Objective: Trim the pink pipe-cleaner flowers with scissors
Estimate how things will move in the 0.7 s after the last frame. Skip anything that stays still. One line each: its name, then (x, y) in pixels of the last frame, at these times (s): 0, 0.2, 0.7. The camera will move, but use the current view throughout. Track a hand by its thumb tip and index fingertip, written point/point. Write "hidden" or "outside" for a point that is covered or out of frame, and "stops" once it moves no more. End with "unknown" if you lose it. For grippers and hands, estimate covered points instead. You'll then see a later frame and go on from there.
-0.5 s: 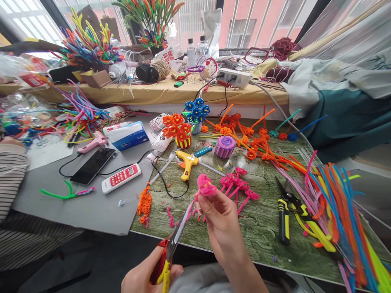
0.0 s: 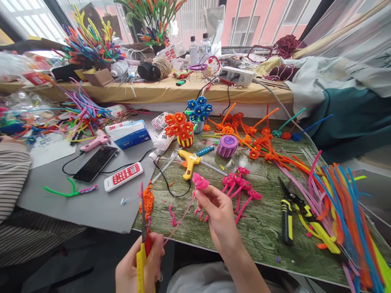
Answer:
scissors with red and yellow handles: hidden (147, 237) (158, 240)
pink pipe-cleaner flower: (200, 183) (194, 186) (191, 187)
right hand: (193, 191)/(194, 192) (188, 193)/(188, 193) (183, 203)/(185, 204)

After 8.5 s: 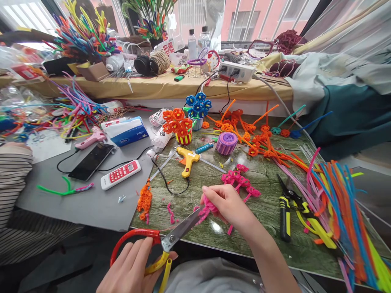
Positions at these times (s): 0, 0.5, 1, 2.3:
scissors with red and yellow handles: hidden hidden (147, 237) (156, 241)
pink pipe-cleaner flower: (210, 205) (210, 205) (210, 203) (213, 196)
right hand: (199, 185)/(202, 209) (198, 187)/(202, 212) (198, 184)/(203, 209) (206, 196)/(212, 206)

